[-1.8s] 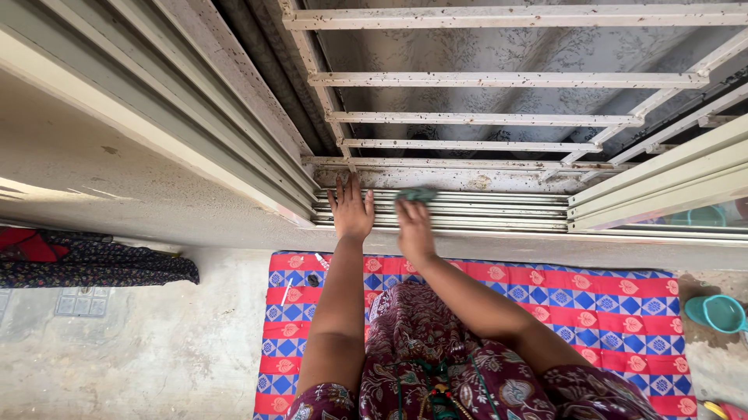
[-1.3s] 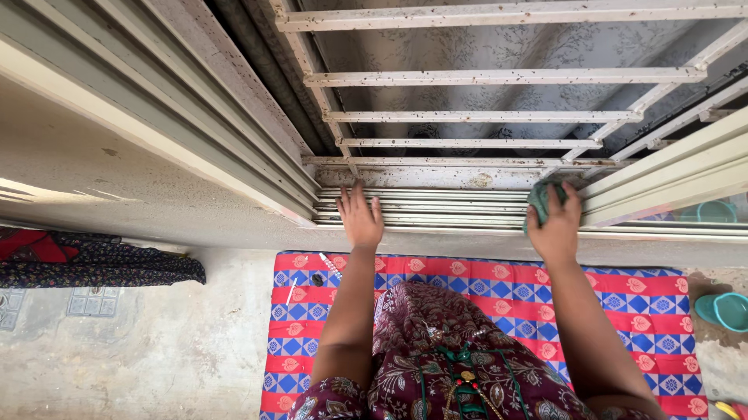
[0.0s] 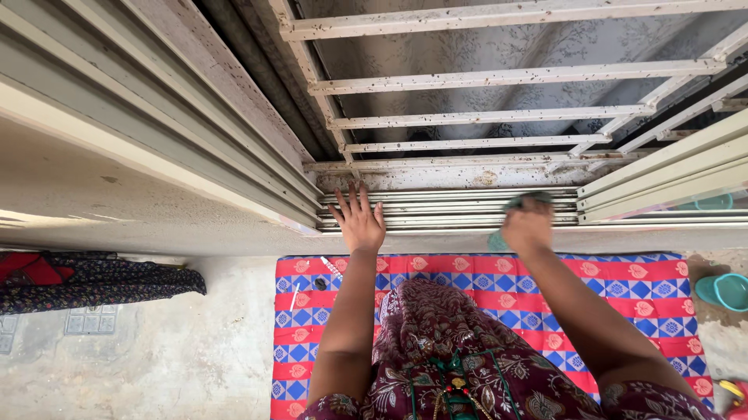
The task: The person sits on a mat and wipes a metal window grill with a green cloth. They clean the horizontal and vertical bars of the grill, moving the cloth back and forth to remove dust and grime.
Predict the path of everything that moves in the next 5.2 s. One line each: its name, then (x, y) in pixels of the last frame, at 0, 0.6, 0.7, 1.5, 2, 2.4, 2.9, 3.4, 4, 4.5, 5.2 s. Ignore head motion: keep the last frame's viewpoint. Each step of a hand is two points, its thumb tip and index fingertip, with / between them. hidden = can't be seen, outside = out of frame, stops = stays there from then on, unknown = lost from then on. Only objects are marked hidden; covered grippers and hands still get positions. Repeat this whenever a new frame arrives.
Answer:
green cloth: (521, 213) (483, 220) (529, 219) (443, 204) (552, 198) (492, 210) (370, 205) (408, 219) (457, 206) (461, 205) (465, 202)
left hand: (378, 201)/(360, 180) (372, 200)/(354, 180) (373, 200)/(356, 180) (377, 202)/(356, 185) (444, 229)/(432, 204) (432, 246)/(419, 217) (357, 271)/(338, 254) (348, 247)/(333, 228) (361, 224)/(348, 206) stops
right hand: (508, 214)/(511, 218) (485, 215)/(488, 214) (533, 209)/(538, 211) (446, 220)/(434, 208) (543, 211)/(543, 201) (473, 217)/(471, 210) (359, 225)/(354, 220) (431, 187)/(427, 179) (427, 217)/(409, 210) (425, 217)/(411, 211) (426, 217)/(420, 206)

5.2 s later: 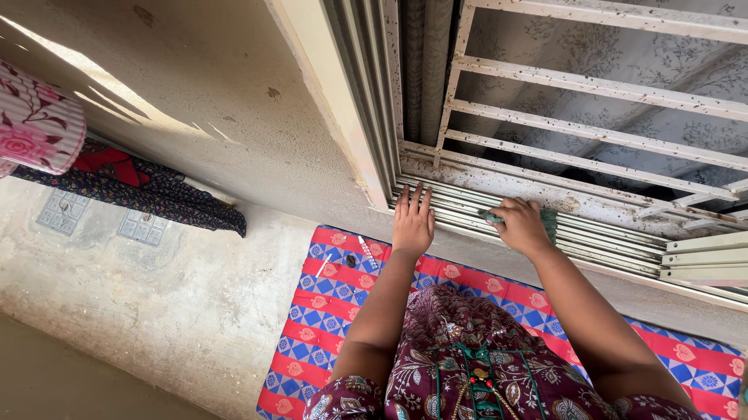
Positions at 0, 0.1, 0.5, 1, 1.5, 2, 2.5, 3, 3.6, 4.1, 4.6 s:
green cloth: (540, 220) (539, 218) (538, 226) (541, 225) (532, 226) (478, 209) (494, 222) (490, 221) (484, 221) (431, 187) (434, 200)
left hand: (430, 212)/(428, 188) (430, 211)/(428, 188) (431, 212)/(429, 187) (432, 213)/(428, 188) (437, 214)/(429, 188) (426, 218)/(404, 192) (422, 222)/(401, 199) (399, 237)/(376, 220) (413, 217)/(406, 206) (410, 215)/(407, 214) (405, 212)/(398, 200)
right hand: (494, 225)/(491, 213) (504, 226)/(499, 214) (487, 218)/(485, 211) (500, 231)/(499, 221) (478, 215)/(478, 216) (447, 217)/(434, 205) (462, 220)/(454, 211) (402, 198)/(394, 191) (463, 202)/(440, 202) (396, 189)/(389, 186) (435, 194)/(434, 185)

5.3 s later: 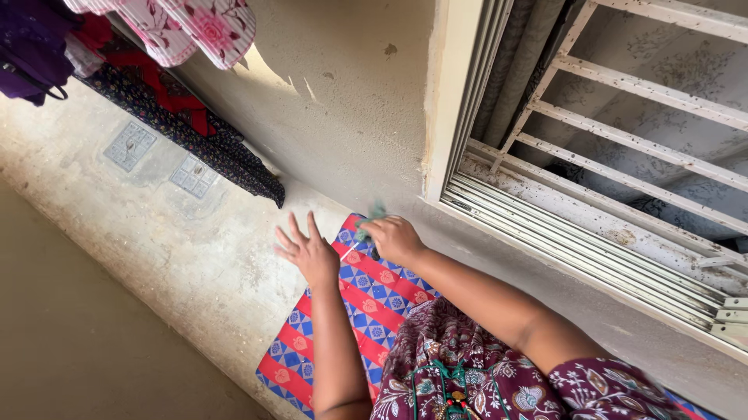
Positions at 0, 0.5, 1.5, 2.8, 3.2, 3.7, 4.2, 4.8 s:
green cloth: (373, 222) (534, 251) (553, 222) (507, 194) (529, 194) (649, 245) (560, 219) (702, 301)
left hand: (316, 238)/(307, 219) (473, 224)/(466, 202) (506, 197)/(496, 168) (489, 208)/(490, 201) (488, 206)/(489, 200) (487, 206)/(486, 200) (529, 215)/(528, 199) (553, 228)/(547, 206)
right hand: (368, 230)/(358, 223) (546, 232)/(544, 223) (502, 189)/(503, 186) (468, 179)/(469, 170) (508, 197)/(513, 194) (625, 238)/(637, 243) (533, 233)/(535, 214) (728, 299)/(716, 294)

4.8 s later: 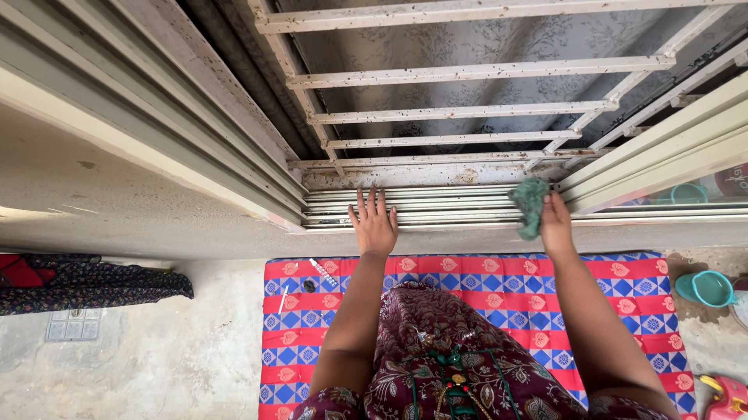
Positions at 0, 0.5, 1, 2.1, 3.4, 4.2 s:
green cloth: (531, 204) (561, 228) (522, 226) (528, 229) (520, 231) (373, 231)
left hand: (393, 208)/(381, 191) (390, 207)/(377, 188) (397, 209)/(385, 189) (452, 213)/(455, 197) (410, 215)/(404, 193) (323, 244)/(307, 232)
right hand: (544, 195)/(538, 193) (522, 224)/(535, 221) (482, 225)/(491, 226) (515, 223)/(519, 217) (521, 217)/(518, 216) (346, 227)/(345, 223)

